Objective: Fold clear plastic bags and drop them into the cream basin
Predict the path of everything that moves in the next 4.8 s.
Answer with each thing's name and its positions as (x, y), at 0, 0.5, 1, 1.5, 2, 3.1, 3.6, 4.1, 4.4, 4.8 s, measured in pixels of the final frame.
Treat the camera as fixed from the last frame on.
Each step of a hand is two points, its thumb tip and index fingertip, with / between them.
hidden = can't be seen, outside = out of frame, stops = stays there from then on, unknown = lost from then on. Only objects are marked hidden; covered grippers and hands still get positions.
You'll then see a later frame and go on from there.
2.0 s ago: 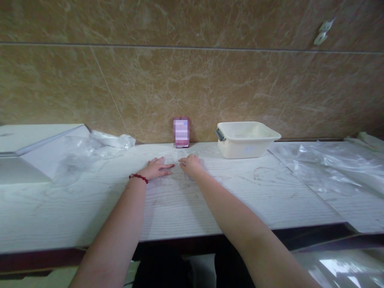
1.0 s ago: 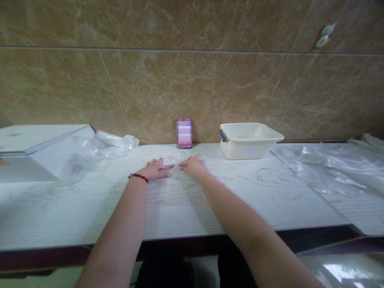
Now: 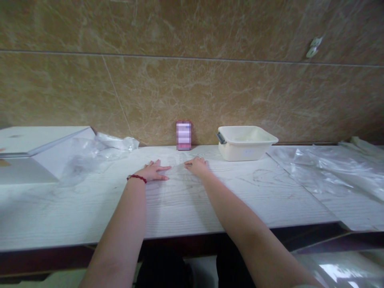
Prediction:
clear plastic bag: (176, 174) (179, 173) (183, 190) (196, 203) (195, 199) (190, 188) (195, 190) (202, 190) (204, 191) (202, 187)
left hand: (167, 179)/(168, 168) (169, 166)/(169, 160) (171, 200)/(176, 178) (183, 217)/(189, 214) (181, 204)/(182, 205) (177, 174)/(175, 172) (188, 185)/(188, 176) (203, 202)/(201, 184) (205, 203)/(204, 185) unknown
right hand: (185, 166)/(186, 163) (196, 184)/(195, 182) (203, 201)/(201, 200) (220, 245)/(209, 215) (208, 206)/(204, 205) (209, 182)/(204, 177) (210, 185)/(205, 181) (217, 181)/(212, 178) unknown

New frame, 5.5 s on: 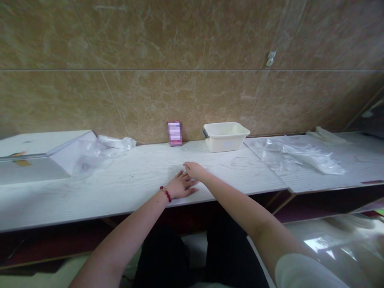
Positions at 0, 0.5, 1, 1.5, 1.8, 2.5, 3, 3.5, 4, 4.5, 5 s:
clear plastic bag: (185, 174) (184, 176) (187, 175) (192, 177) (190, 173) (178, 155) (179, 157) (181, 161) (182, 160) (179, 157) (179, 154)
left hand: (196, 191)/(200, 183) (186, 176)/(186, 167) (179, 187)/(181, 169) (192, 190)/(190, 172) (189, 171)/(191, 170) (174, 153)/(177, 149) (173, 157)/(176, 152) (173, 158)/(174, 151) (174, 157)/(175, 153) (171, 156)/(172, 153) (173, 157)/(172, 150)
right hand: (187, 166)/(184, 166) (186, 175)/(184, 168) (197, 184)/(193, 167) (200, 183)/(199, 183) (195, 165)/(192, 163) (183, 155)/(184, 156) (186, 155)/(184, 154) (189, 156)/(187, 156) (189, 154)/(187, 154) (186, 155)/(187, 148) (187, 153)/(188, 148)

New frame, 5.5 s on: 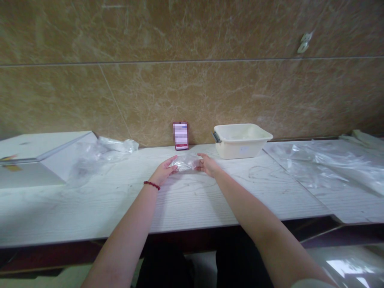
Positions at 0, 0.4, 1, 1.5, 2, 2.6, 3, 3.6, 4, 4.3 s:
left hand: (178, 166)/(177, 156) (181, 166)/(181, 158) (171, 156)/(169, 153) (171, 158)/(169, 153) (176, 161)/(171, 154) (178, 162)/(173, 154) (178, 162)/(173, 155) (182, 163)/(177, 152) (180, 161)/(171, 150) (180, 162)/(172, 150)
right hand: (200, 155)/(197, 154) (197, 155)/(195, 160) (189, 161)/(190, 159) (188, 165)/(189, 158) (189, 166)/(189, 163) (189, 162)/(192, 159) (192, 161)/(191, 162) (197, 154)/(194, 159) (198, 152)/(190, 159) (189, 160)/(189, 159)

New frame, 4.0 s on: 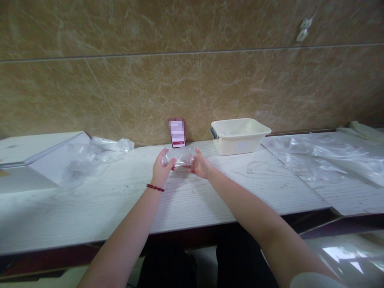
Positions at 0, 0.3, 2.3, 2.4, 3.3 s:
clear plastic bag: (181, 158) (179, 157) (232, 128) stops
left hand: (176, 159)/(167, 148) (177, 160)/(168, 148) (180, 163)/(176, 150) (180, 164)/(177, 151) (175, 167)/(178, 162)
right hand: (195, 149)/(187, 156) (186, 158)/(186, 157) (239, 133)/(238, 131) unknown

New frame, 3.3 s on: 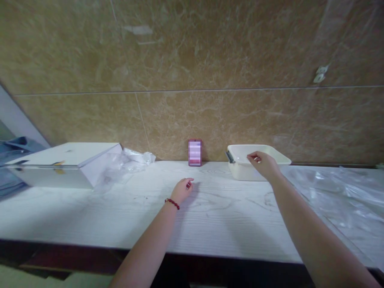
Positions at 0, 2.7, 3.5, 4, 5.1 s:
clear plastic bag: hidden hidden hidden (181, 162) (199, 168)
right hand: (249, 157)/(248, 157) (234, 178)/(234, 183) (234, 178)/(234, 184) (197, 173)/(201, 161) (207, 153)/(208, 155)

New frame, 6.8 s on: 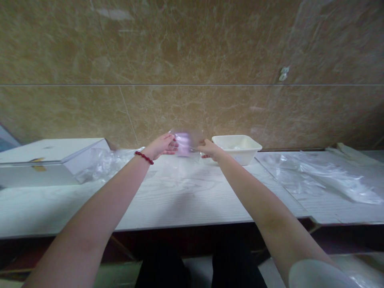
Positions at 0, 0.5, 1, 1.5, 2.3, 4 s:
clear plastic bag: (186, 146) (182, 147) (183, 159) (184, 178) (184, 180) (183, 177)
left hand: (175, 136)/(176, 140) (172, 135)/(174, 138) (170, 158)/(173, 158) (173, 191)/(174, 193) (182, 187)/(181, 177) unknown
right hand: (196, 149)/(197, 144) (194, 141)/(194, 141) (195, 157)/(193, 155) (198, 190)/(197, 191) (189, 180)/(189, 173) (178, 175)/(179, 166)

